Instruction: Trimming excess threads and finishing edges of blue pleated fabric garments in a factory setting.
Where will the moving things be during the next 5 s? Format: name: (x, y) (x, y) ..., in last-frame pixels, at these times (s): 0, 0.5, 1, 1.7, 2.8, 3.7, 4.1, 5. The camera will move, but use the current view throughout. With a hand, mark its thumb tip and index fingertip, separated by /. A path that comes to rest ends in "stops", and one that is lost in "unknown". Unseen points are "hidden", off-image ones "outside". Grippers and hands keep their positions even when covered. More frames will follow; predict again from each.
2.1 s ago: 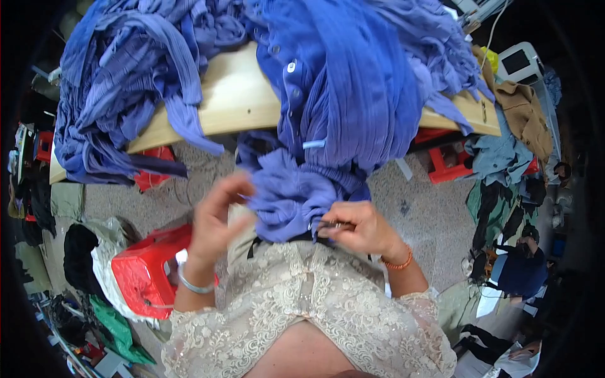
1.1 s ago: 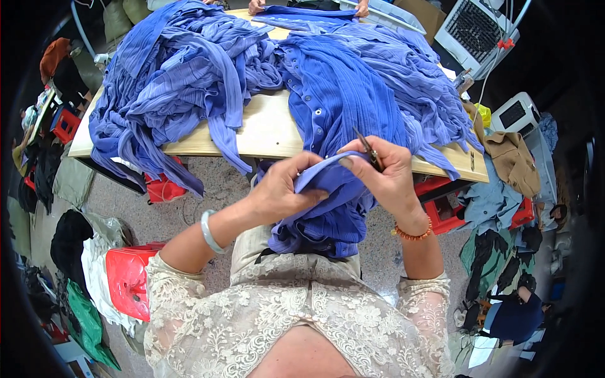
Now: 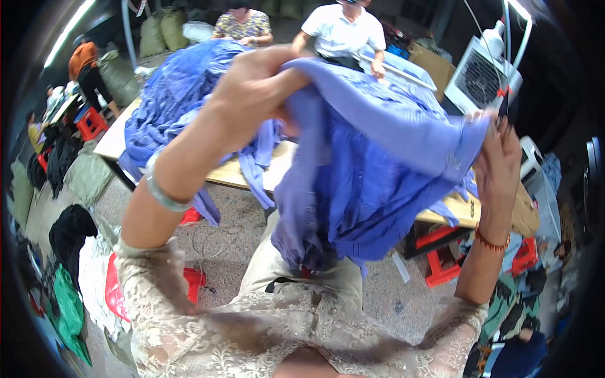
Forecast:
blue pleated garment: (364, 170) (436, 192) (464, 148) (359, 169) (366, 187) stops
blue pleated garment: hidden (204, 136) (204, 136) (204, 136) (258, 147) (359, 233) (323, 276) (295, 276)
black thread snips: (504, 109) (507, 32) outside hidden (298, 86) (502, 209) (432, 255) (304, 253)
left hand: (316, 82)/(323, 75) (452, 225)/(462, 137) (441, 181)/(438, 150) (366, 173)/(352, 156) (314, 140)/(308, 114) (282, 214)/(285, 205) (280, 273)/(278, 263) (268, 235)/(270, 217)
right hand: (491, 125)/(482, 116) (520, 125)/(525, 106) outside (332, 100)/(332, 101) (299, 96)/(290, 98) (489, 226)/(485, 220) (426, 259)/(422, 260) (299, 260)/(306, 247)

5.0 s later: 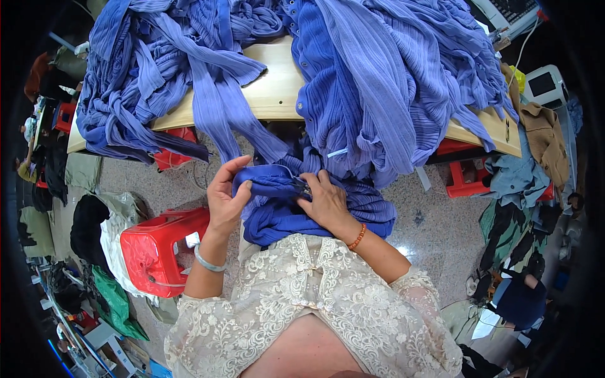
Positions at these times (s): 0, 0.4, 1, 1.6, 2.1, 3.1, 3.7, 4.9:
blue pleated garment: (302, 203) (297, 196) (295, 200) (303, 204) (297, 201) (329, 198) (321, 195) (317, 193)
black thread snips: (303, 187) (402, 204) (384, 211) (411, 213) (410, 209) (450, 226) (431, 225) (435, 221)
left hand: (250, 182)/(248, 158) (189, 179)/(192, 152) (193, 200)/(197, 189) (204, 205)/(208, 202) (194, 181)/(197, 184) (426, 231)/(427, 228) (423, 206)/(424, 214) (418, 205)/(419, 213)
right hand: (299, 197)/(305, 179) (390, 199)/(386, 185) (392, 214)/(383, 198) (411, 217)/(406, 205) (405, 215)/(404, 211) (438, 230)/(433, 229) (426, 235)/(440, 216) (426, 222)/(431, 208)

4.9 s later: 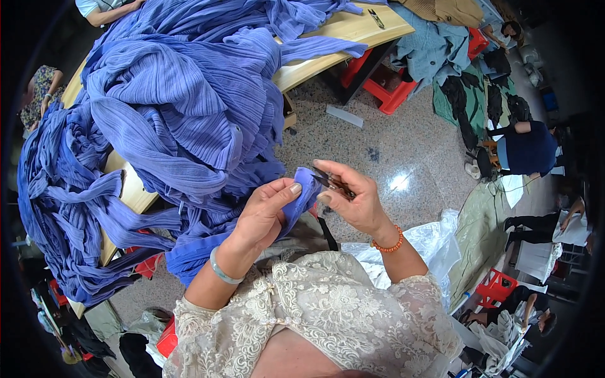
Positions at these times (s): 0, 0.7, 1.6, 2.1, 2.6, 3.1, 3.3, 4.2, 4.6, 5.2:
black thread snips: (332, 182) (331, 168) (321, 191) (318, 192) (323, 191) (319, 189) (342, 181) (333, 183) (331, 172) (299, 199)
left hand: (297, 184)/(308, 188) (288, 193)/(301, 194) (287, 190)/(299, 191) (290, 193)/(302, 193) (289, 192)/(303, 193) (292, 192)/(305, 194) (290, 190)/(301, 194) (289, 206)/(294, 200) (281, 215)/(289, 209) (272, 207)/(284, 202)
right hand: (320, 193)/(318, 173) (318, 176)/(319, 166) (325, 200)/(315, 178) (322, 199)/(313, 178) (326, 200)/(317, 179) (325, 195)/(317, 179) (328, 192)/(327, 169) (317, 188)/(317, 189) (313, 178)/(313, 173) (302, 208)/(294, 188)

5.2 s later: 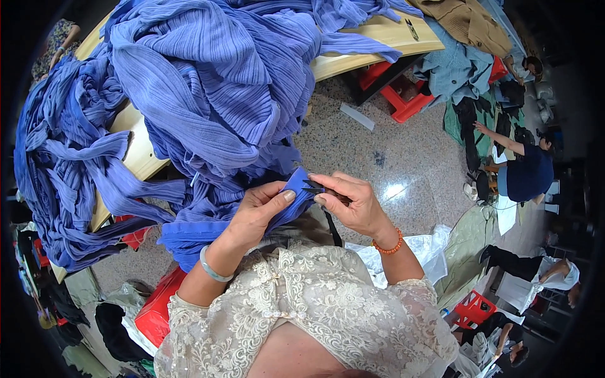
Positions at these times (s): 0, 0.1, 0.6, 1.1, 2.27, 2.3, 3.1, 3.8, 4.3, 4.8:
blue pleated garment: (222, 217) (222, 217) (221, 218) (218, 217) (212, 221) (212, 221) (209, 223) stops
black thread snips: (319, 189) (317, 189) (322, 188) (339, 175) (317, 187) (317, 188) (327, 185) (297, 199) (293, 199) (310, 196)
left hand: (290, 193)/(301, 190) (291, 195)/(301, 190) (295, 196)/(304, 191) (290, 201)/(293, 195) (278, 197)/(289, 192) (278, 197)/(289, 192) (278, 214)/(281, 202) (268, 198)/(279, 192) (270, 200)/(282, 195) (275, 200)/(286, 196)
right hand: (320, 199)/(315, 177) (320, 198)/(314, 178) (324, 193)/(320, 178) (322, 183)/(325, 184) (315, 198)/(309, 178) (316, 197)/(310, 176) (311, 189)/(315, 190) (300, 210)/(294, 187) (298, 208)/(293, 188) (298, 209)/(294, 176)

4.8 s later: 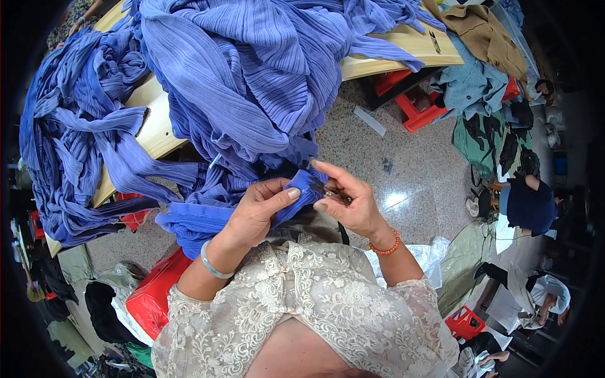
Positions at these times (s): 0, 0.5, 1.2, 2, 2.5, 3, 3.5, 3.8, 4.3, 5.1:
black thread snips: (330, 191) (345, 188) (346, 180) (331, 190) (321, 193) (321, 195) (319, 191) (315, 193) (313, 194) (310, 195)
left hand: (296, 191)/(306, 188) (290, 206)/(288, 194) (292, 193)/(303, 190) (285, 192)/(298, 188) (286, 194)/(300, 184) (287, 192)/(301, 185) (284, 189)/(299, 186) (282, 185)/(296, 186) stops
right hand: (317, 202)/(316, 169) (324, 195)/(332, 188) (330, 186)/(330, 164) (323, 199)/(322, 176) (320, 203)/(321, 180) (319, 205)/(321, 182) (318, 201)/(322, 178) (315, 203)/(318, 180) (315, 204)/(316, 183) (312, 205)/(315, 185)

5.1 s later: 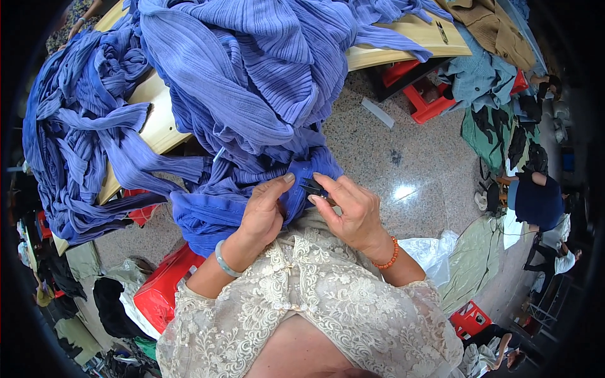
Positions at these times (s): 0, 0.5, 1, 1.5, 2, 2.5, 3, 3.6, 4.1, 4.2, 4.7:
blue pleated garment: (230, 201) (230, 202) (230, 201) (230, 201) (230, 201) (230, 201) (230, 201) (231, 203) (236, 194) (235, 190) (238, 187)
black thread snips: (316, 188) (321, 183) (318, 187) (320, 182) (317, 185) (321, 183) (323, 183) (325, 183) (317, 173) (316, 170) (313, 183)
left hand: (288, 177)/(299, 179) (294, 179)/(303, 178) (293, 178)/(302, 176) (293, 178)/(302, 179) (294, 177)/(300, 179) (294, 177)/(302, 176) (294, 178)/(301, 178) (296, 181)/(304, 179) (289, 183)/(291, 172) (285, 183)/(288, 171) (281, 173)/(288, 165)

